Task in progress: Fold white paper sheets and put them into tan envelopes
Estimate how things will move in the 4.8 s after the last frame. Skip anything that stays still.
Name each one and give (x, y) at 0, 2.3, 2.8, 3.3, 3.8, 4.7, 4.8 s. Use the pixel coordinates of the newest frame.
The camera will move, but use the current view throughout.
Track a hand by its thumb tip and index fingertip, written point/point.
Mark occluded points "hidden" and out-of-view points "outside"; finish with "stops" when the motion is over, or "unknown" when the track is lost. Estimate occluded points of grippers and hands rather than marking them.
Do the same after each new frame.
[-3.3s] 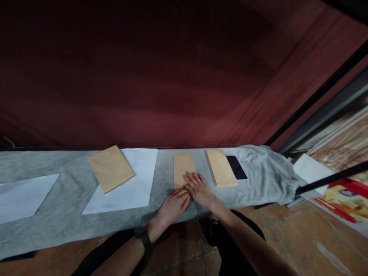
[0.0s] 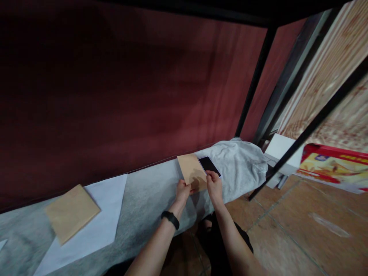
right hand: (209, 177)/(205, 173) (207, 185)/(207, 183) (204, 187)/(203, 185) (203, 188)/(204, 184) (173, 203)/(171, 199) (137, 208)/(133, 209) (136, 208)/(133, 209)

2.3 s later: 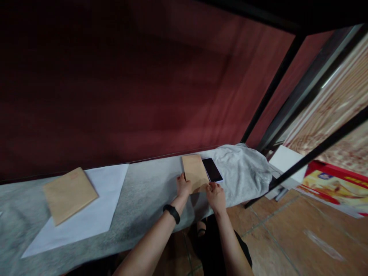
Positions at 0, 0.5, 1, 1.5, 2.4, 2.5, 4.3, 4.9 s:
white paper sheet: (89, 209) (89, 209) (89, 209) (81, 213) (85, 207) (85, 207) (125, 201) (131, 198)
right hand: (208, 187)/(208, 185) (205, 188)/(204, 186) (204, 189)/(205, 185) (172, 199)/(170, 195) (136, 199)/(132, 200) (135, 199)/(131, 200) (148, 186)/(150, 184) (152, 184)/(155, 182)

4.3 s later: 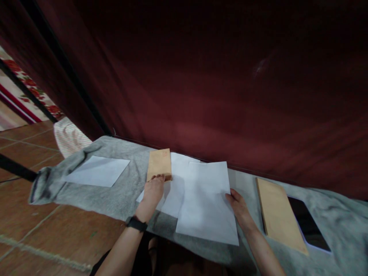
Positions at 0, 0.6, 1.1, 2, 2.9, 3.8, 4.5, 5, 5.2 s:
white paper sheet: (206, 199) (211, 199) (224, 200) (224, 199) (224, 199) (226, 200) (221, 198) (224, 199) (225, 198)
left hand: (160, 182)/(164, 178) (191, 190)/(192, 180) (195, 193)/(198, 184) (221, 208)/(221, 194) (214, 209)/(216, 193) (215, 198)/(215, 186) (213, 175)/(209, 167) (215, 205)/(215, 192) (215, 205)/(212, 190)
right hand: (225, 194)/(222, 191) (228, 194)/(226, 191) (242, 196)/(239, 193) (233, 196)/(233, 186) (228, 207)/(233, 193) (230, 195)/(229, 184) (230, 184)/(237, 178) (220, 196)/(221, 186) (226, 199)/(232, 188)

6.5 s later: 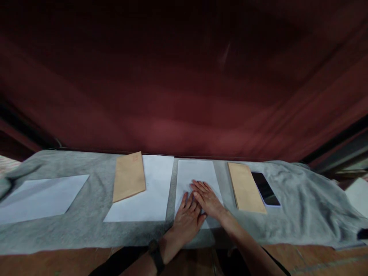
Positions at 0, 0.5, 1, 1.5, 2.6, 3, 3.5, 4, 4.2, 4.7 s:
left hand: (206, 216)/(204, 200) (206, 224)/(208, 207) (205, 238)/(208, 213) (203, 239)/(207, 215) (211, 226)/(214, 212) (190, 202)/(192, 188) (196, 197)/(197, 185) (198, 175)/(196, 168) (189, 175)/(185, 168) (193, 200)/(189, 187)
right hand: (195, 195)/(190, 186) (194, 171)/(192, 163) (197, 164)/(195, 161) (199, 160)/(197, 163) (201, 195)/(199, 186) (196, 199)/(194, 187) (195, 206)/(193, 190) (191, 208)/(193, 191) (192, 207)/(193, 190) (191, 221)/(187, 204)

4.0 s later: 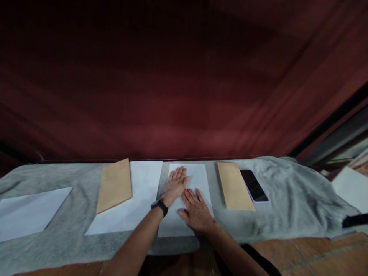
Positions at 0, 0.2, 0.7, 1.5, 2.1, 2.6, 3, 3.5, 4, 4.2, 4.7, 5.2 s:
left hand: (186, 178)/(185, 170) (178, 178)/(174, 172) (181, 204)/(178, 191) (177, 205)/(176, 193) (198, 222)/(195, 202) (196, 225)/(195, 203) (196, 231)/(193, 207) (182, 203)/(179, 188) (183, 204)/(179, 189) (183, 205)/(177, 189) (180, 203)/(176, 190) (191, 199)/(192, 187)
right hand: (179, 212)/(181, 194) (180, 211)/(180, 194) (178, 226)/(174, 209) (192, 196)/(192, 184) (194, 180)/(195, 172) (183, 194)/(183, 183) (191, 192)/(191, 180) (184, 209)/(180, 194) (180, 219)/(179, 203) (186, 212)/(187, 195) (186, 213)/(186, 197) (181, 220)/(182, 203)

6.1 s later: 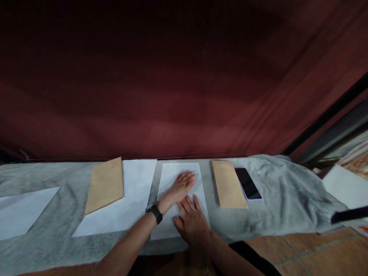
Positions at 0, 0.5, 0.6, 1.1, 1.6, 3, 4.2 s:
white paper sheet: (181, 196) (182, 197) (181, 197) (181, 197) (180, 196) (178, 196) (184, 189)
left hand: (193, 182)/(195, 176) (198, 181)/(199, 173) (193, 181)/(194, 173) (170, 203)/(168, 190) (163, 196)/(158, 183) (155, 199)/(160, 191) (162, 197)/(158, 207)
right hand: (174, 220)/(176, 202) (174, 220)/(176, 201) (174, 219)/(176, 202) (188, 207)/(191, 192) (196, 202)/(195, 190) (207, 199)/(200, 193) (205, 196)/(208, 182)

